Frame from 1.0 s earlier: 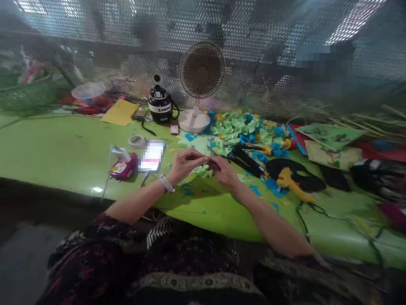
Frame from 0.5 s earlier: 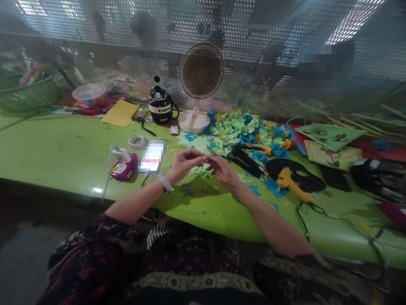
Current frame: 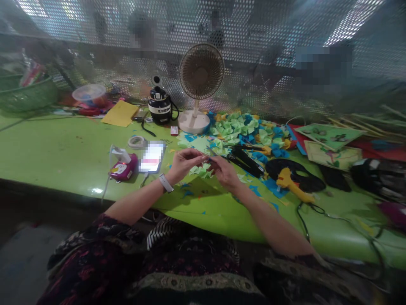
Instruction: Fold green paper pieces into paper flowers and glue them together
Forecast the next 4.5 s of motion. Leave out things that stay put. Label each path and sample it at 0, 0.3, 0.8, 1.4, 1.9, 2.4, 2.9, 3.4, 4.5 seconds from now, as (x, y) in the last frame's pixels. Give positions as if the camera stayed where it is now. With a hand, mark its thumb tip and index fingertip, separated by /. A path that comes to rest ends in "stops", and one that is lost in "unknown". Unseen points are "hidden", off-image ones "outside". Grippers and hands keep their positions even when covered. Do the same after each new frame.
black-handled scissors: (213, 163) (212, 162) (212, 161) (218, 158) (222, 160) stops
light green paper flower piece: (206, 159) (206, 155) (203, 150) (204, 152) (210, 162) (208, 166) (207, 167) (204, 166) (211, 164)
left hand: (207, 158)/(202, 158) (204, 154)/(200, 154) (201, 149)/(197, 151) (203, 151)/(198, 151) (208, 163)/(207, 163) (207, 166)/(206, 166) (204, 170)/(202, 166) (199, 167)/(199, 167) (207, 165)/(202, 162)
right hand: (211, 165)/(203, 160) (211, 165)/(204, 160) (210, 164)/(204, 159) (221, 156)/(219, 154) (217, 161)/(214, 159) (210, 168)/(206, 165) (219, 166)/(219, 170) (225, 172)/(223, 176) (215, 164)/(217, 167)

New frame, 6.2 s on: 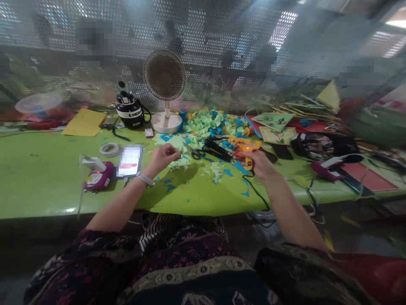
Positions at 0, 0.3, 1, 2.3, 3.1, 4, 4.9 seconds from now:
yellow hot glue gun: (247, 148) (215, 139) (199, 144) (199, 146) (199, 147) (224, 131) (245, 149)
right hand: (240, 153)/(238, 150) (206, 150)/(207, 150) (193, 154)/(192, 148) (193, 155)/(191, 150) (193, 156)/(193, 150) (214, 139)/(215, 135) unknown

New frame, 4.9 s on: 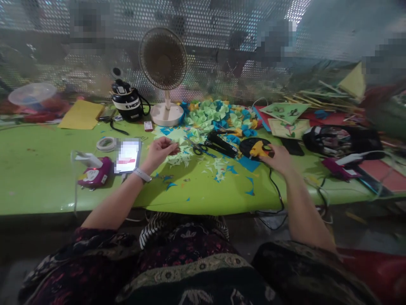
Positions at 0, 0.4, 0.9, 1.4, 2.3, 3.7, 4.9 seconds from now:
yellow hot glue gun: (254, 145) (261, 151) stops
light green paper flower piece: (181, 147) (181, 148) (181, 148) (187, 147) (187, 149) (186, 149) (189, 147)
left hand: (180, 144)/(172, 146) (180, 144)/(172, 146) (181, 145)/(174, 146) (183, 148)/(178, 148) (185, 150)/(176, 148) (185, 152)/(177, 147) (188, 155)/(189, 152)

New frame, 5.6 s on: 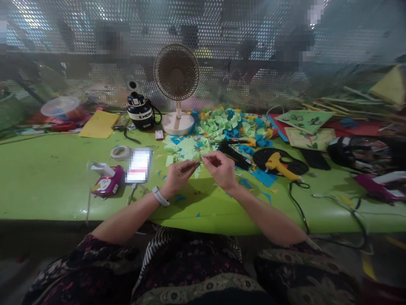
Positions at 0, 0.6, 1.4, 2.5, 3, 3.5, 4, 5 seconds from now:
left hand: (198, 167)/(199, 165) (198, 167)/(199, 165) (197, 168)/(199, 165) (190, 161)/(193, 158) (187, 160)/(189, 155) (190, 161)/(188, 165) (190, 161)/(194, 157) (193, 164)/(196, 161)
right hand: (202, 159)/(204, 160) (201, 160)/(204, 160) (206, 160)/(207, 151) (209, 153)/(208, 150) (205, 157)/(204, 156) (200, 162)/(200, 162) stops

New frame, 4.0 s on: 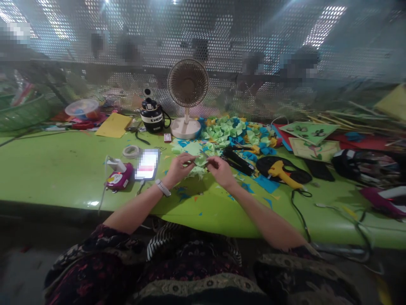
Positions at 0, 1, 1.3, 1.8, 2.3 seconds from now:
light green paper flower piece: (200, 161) (202, 163) (202, 161) (206, 156) (235, 141)
right hand: (206, 164)/(205, 163) (206, 165)/(205, 163) (206, 162)/(207, 161) (208, 158)/(211, 160) (236, 140)/(238, 141)

